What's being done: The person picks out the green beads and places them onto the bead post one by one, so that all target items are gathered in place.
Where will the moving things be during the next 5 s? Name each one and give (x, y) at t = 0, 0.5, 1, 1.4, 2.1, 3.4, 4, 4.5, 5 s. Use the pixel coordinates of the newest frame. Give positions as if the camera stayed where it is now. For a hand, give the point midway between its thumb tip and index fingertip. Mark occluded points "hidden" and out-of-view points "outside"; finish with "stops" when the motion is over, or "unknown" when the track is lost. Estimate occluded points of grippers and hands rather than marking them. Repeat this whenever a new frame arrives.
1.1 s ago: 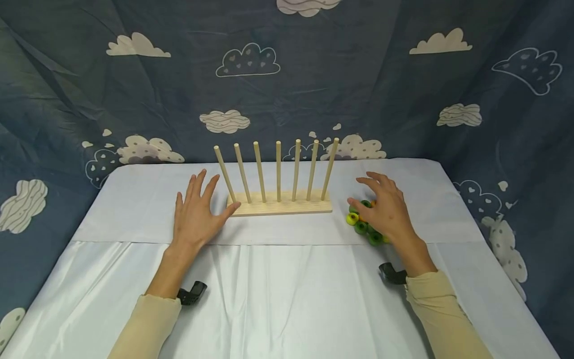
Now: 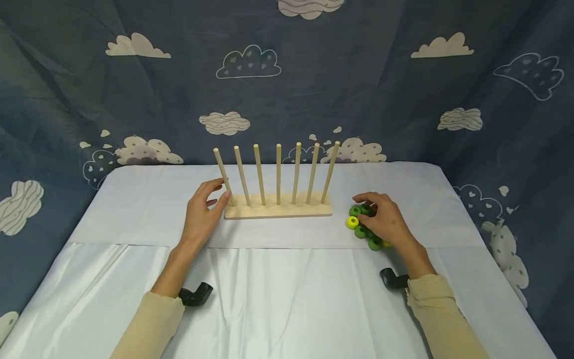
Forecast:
green wooden bead: (355, 211) (355, 212) (355, 210) (355, 201) (353, 188) (354, 162) (350, 151) (348, 143) (340, 139)
right hand: (368, 206) (364, 208) (363, 206) (364, 199) (362, 186) (365, 162) (363, 151) (360, 144) (353, 140)

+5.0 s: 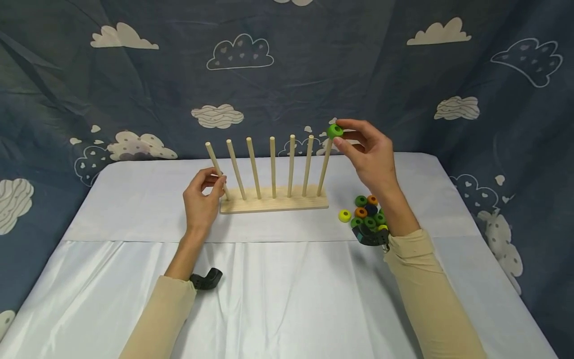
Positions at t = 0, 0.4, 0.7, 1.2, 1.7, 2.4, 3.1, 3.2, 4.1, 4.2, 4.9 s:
green wooden bead: (335, 132) (332, 134) (331, 142) (319, 193) stops
right hand: (348, 132) (345, 135) (343, 141) (344, 149) (352, 164) (359, 181) (363, 201) (363, 203) (368, 222) (367, 223) (365, 217)

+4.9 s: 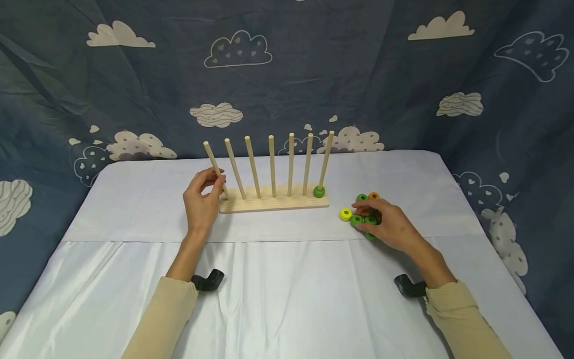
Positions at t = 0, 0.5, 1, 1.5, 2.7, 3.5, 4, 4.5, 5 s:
green wooden bead: (357, 220) (359, 205) (362, 192) (363, 179) (348, 155) (344, 135) (341, 128) (332, 131) (328, 147)
right hand: (366, 216) (371, 200) (373, 186) (374, 175) (360, 155) (356, 135) (354, 127) (347, 131) (345, 138)

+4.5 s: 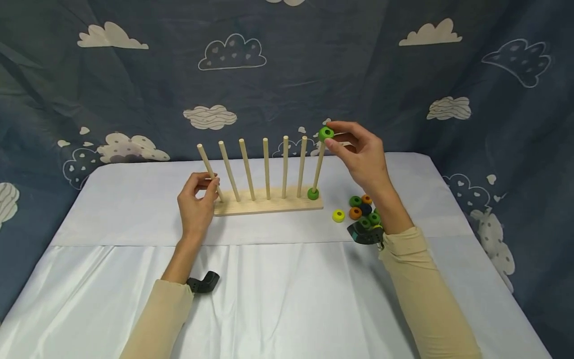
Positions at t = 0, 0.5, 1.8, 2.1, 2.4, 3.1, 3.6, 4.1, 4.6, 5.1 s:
green wooden bead: (326, 134) (322, 150) (314, 189) stops
right hand: (340, 134) (339, 141) (350, 164) (355, 174) (358, 180) (366, 201) (371, 216) (374, 223) stops

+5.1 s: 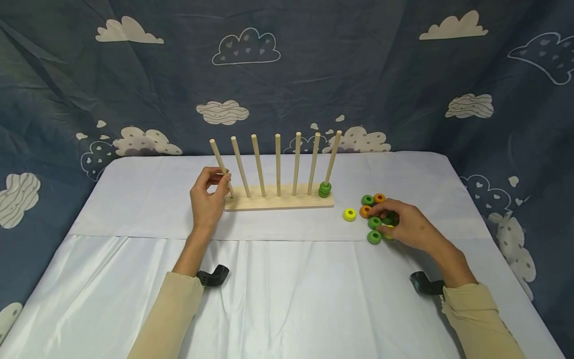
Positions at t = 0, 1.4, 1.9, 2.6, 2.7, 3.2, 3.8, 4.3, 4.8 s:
green wooden bead: (375, 222) (374, 187) (371, 176) (368, 164) (366, 161) (358, 154) (354, 143) (351, 130) (343, 124)
right hand: (384, 222) (382, 184) (381, 174) (378, 164) (377, 162) (370, 154) (366, 142) (363, 131) (355, 125)

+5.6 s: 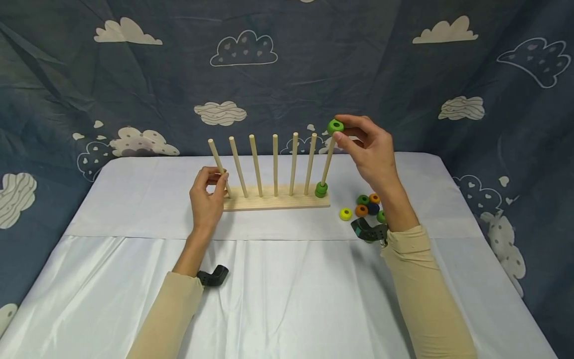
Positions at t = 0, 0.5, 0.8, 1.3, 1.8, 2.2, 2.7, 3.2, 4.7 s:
green wooden bead: (335, 127) (333, 142) (323, 181) stops
right hand: (348, 128) (346, 142) (350, 151) (358, 166) (365, 175) (370, 185) (370, 206) (373, 221) (377, 234)

